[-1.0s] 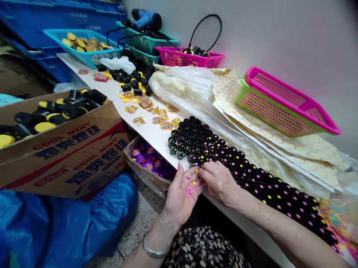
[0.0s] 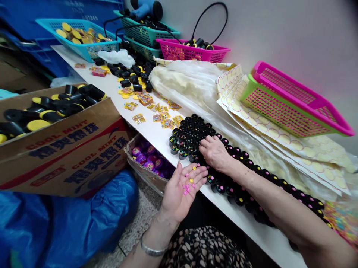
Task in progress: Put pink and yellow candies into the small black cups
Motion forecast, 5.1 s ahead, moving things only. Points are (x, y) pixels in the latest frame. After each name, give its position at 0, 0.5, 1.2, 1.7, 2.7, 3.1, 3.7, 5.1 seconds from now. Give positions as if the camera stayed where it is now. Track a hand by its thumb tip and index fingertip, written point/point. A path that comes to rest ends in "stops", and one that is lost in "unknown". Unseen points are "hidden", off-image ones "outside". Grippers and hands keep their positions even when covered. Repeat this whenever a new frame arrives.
handful of pink and yellow candies: (188, 185) (190, 187) (193, 192) (192, 191) (186, 192) (182, 189) (178, 186) (184, 193)
left hand: (181, 163)/(197, 164) (180, 165)/(199, 165) (180, 167)/(202, 166) (182, 166)/(201, 166) (174, 166)/(195, 164) (170, 165)/(190, 163) (170, 164)/(186, 162) (180, 168)/(194, 170)
right hand: (203, 151)/(203, 153) (212, 160)/(207, 161) (204, 195)/(195, 194) (203, 199)/(197, 193) (203, 186)/(196, 186) (205, 172)/(198, 171) (202, 158)/(199, 160) (192, 184)/(192, 184)

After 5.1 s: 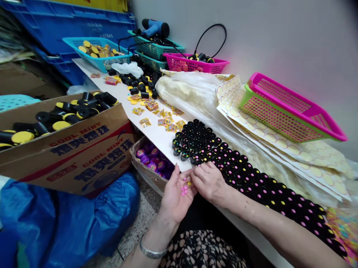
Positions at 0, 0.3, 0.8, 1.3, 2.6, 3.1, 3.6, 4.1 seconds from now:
handful of pink and yellow candies: (185, 189) (184, 188) (182, 187) (178, 182) (182, 188) (183, 187) (178, 186) (177, 181)
left hand: (181, 166)/(195, 168) (183, 166)/(195, 170) (179, 165)/(194, 166) (176, 163)/(188, 165) (172, 164)/(192, 163) (174, 163)/(193, 163) (166, 162)/(190, 162) (163, 160)/(188, 157)
right hand: (192, 181)/(193, 183) (193, 183)/(194, 183) (195, 172)/(193, 175) (202, 144)/(202, 146) (190, 182)/(185, 183) (191, 192)/(188, 191) (186, 192)/(184, 190) (188, 180)/(182, 180)

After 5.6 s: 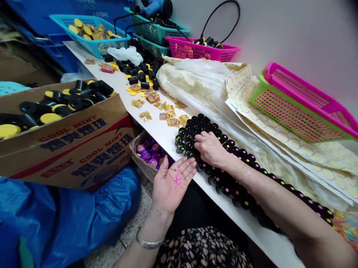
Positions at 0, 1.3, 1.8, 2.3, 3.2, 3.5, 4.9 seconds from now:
handful of pink and yellow candies: (177, 179) (176, 181) (176, 183) (182, 187) (180, 187) (180, 178) (176, 188)
left hand: (169, 159)/(186, 157) (171, 161)/(184, 158) (170, 162)/(184, 159) (165, 164)/(193, 160) (163, 164)/(190, 159) (163, 165)/(191, 160) (174, 166)/(187, 162)
right hand: (200, 150)/(201, 152) (204, 141)/(206, 144) (209, 136)/(208, 140) (193, 192)/(182, 195) (190, 196)/(180, 195) (182, 200)/(177, 197) (187, 181)/(183, 180)

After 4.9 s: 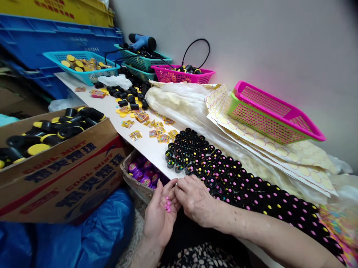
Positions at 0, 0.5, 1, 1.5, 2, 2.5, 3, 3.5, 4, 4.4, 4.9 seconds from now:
handful of pink and yellow candies: (168, 205) (164, 201) (166, 199) (168, 199) (174, 200) (175, 199) (176, 206) (177, 208) (177, 207) (175, 209) (168, 199)
left hand: (165, 182)/(178, 177) (164, 182)/(175, 179) (169, 182)/(176, 179) (171, 182)/(178, 179) (160, 179)/(183, 175) (159, 182)/(183, 176) (177, 187)/(184, 188) (172, 185)/(188, 187) (171, 186)/(185, 189) (174, 187)/(185, 190) (171, 183)/(181, 182)
right hand: (178, 196)/(175, 196) (207, 142)/(206, 143) (207, 142)/(205, 144) (206, 144)/(204, 145) (194, 175)/(189, 178) (178, 212)/(175, 216) (188, 201)/(185, 203) (190, 195)/(184, 195) (186, 200)/(183, 201) (188, 199)/(185, 201) (203, 148)/(200, 150)

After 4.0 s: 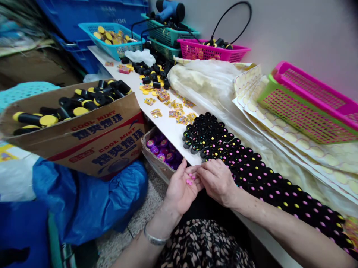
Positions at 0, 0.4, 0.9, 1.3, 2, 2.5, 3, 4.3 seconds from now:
handful of pink and yellow candies: (191, 179) (189, 180) (183, 172) (182, 170) (185, 170) (184, 172) (189, 175) (182, 167)
left hand: (187, 161)/(201, 166) (190, 162)/(201, 166) (187, 158)/(196, 159) (187, 159)/(194, 160) (191, 159)/(197, 159) (186, 157)/(196, 158) (175, 156)/(198, 156) (183, 153)/(196, 153)
right hand: (200, 175)/(196, 176) (202, 175)/(198, 177) (222, 132)/(218, 133) (218, 133)/(217, 134) (217, 133)/(217, 138) (222, 129)/(219, 131) (196, 176)/(190, 176) (221, 126)/(220, 127)

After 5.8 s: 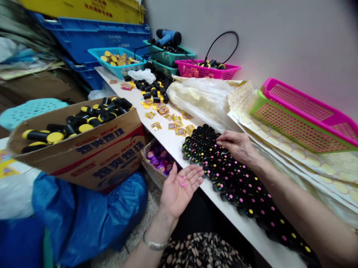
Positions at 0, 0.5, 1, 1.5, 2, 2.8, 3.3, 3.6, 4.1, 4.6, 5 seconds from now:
handful of pink and yellow candies: (183, 184) (190, 193) (190, 196) (188, 197) (190, 195) (192, 194) (185, 187) (184, 186) (185, 187) (185, 188) (188, 185)
left hand: (178, 166)/(195, 167) (177, 170)/(202, 167) (187, 174)/(205, 176) (186, 175)/(204, 178) (197, 183)/(199, 183) (194, 177)/(199, 179) (189, 175)/(191, 176) (188, 175)/(191, 175) (189, 176)/(191, 175) (189, 177)/(191, 177) (182, 168)/(198, 168)
right hand: (218, 144)/(215, 145) (194, 186)/(193, 190) (205, 182)/(200, 186) (203, 184)/(198, 187) (200, 188)/(196, 191) (212, 161)/(208, 162) (217, 138)/(216, 141) (217, 139)/(216, 143) (216, 139)/(216, 143) (218, 140)/(216, 141) (213, 153)/(209, 156)

